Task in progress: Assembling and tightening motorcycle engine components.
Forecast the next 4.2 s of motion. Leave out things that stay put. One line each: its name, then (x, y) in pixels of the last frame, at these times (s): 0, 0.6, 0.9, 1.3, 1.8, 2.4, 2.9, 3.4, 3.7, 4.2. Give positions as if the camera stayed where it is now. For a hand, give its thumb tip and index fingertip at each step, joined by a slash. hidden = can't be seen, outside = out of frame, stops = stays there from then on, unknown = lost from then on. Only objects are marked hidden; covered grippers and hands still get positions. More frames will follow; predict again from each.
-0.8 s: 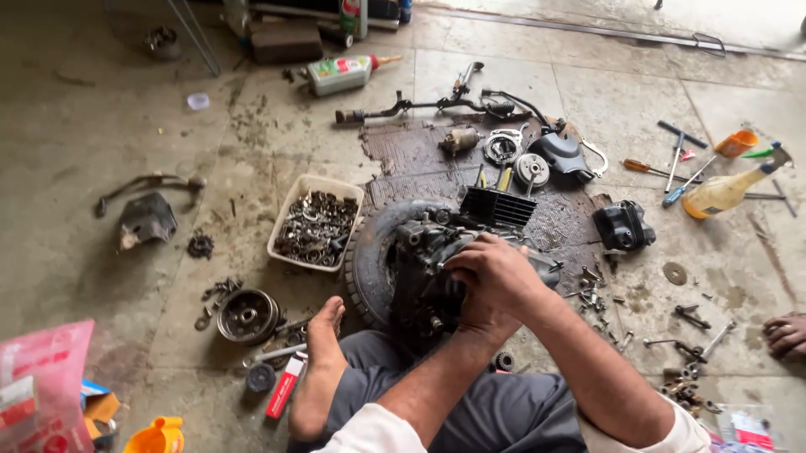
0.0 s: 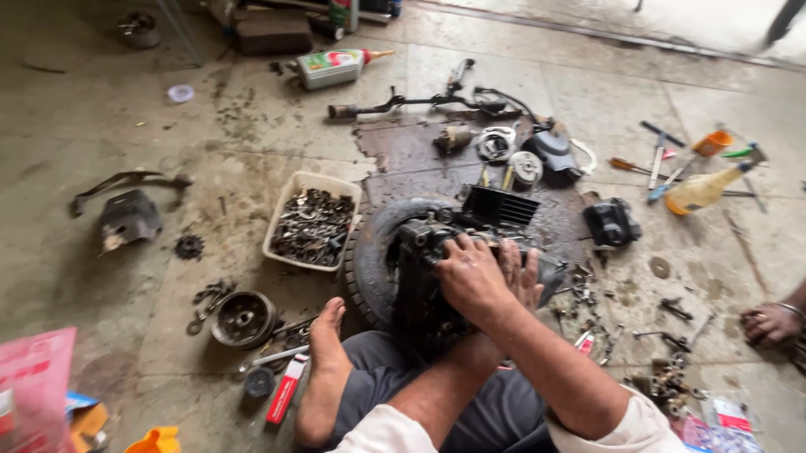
black Honda engine: (461, 277) (466, 270) (461, 268) (464, 279) (445, 251) (465, 245) (451, 244) stops
T-handle socket wrench with dark grip: hidden hidden hidden hidden outside outside outside (776, 176) (653, 121) (641, 110)
left hand: (540, 289)/(526, 248) (540, 281)/(527, 244) (532, 275)/(520, 243) (548, 294)/(536, 257) (507, 258)/(488, 232) (516, 234)/(495, 200) (494, 221)/(473, 187) (503, 211)/(524, 187) (557, 216)/(560, 203) (559, 210)/(558, 206)
right hand: (444, 273)/(449, 264) (447, 281)/(447, 276) (470, 296)/(456, 270) (677, 402)/(675, 392) outside outside outside (756, 193)/(733, 182) (664, 133)/(643, 122) (648, 132)/(641, 110)

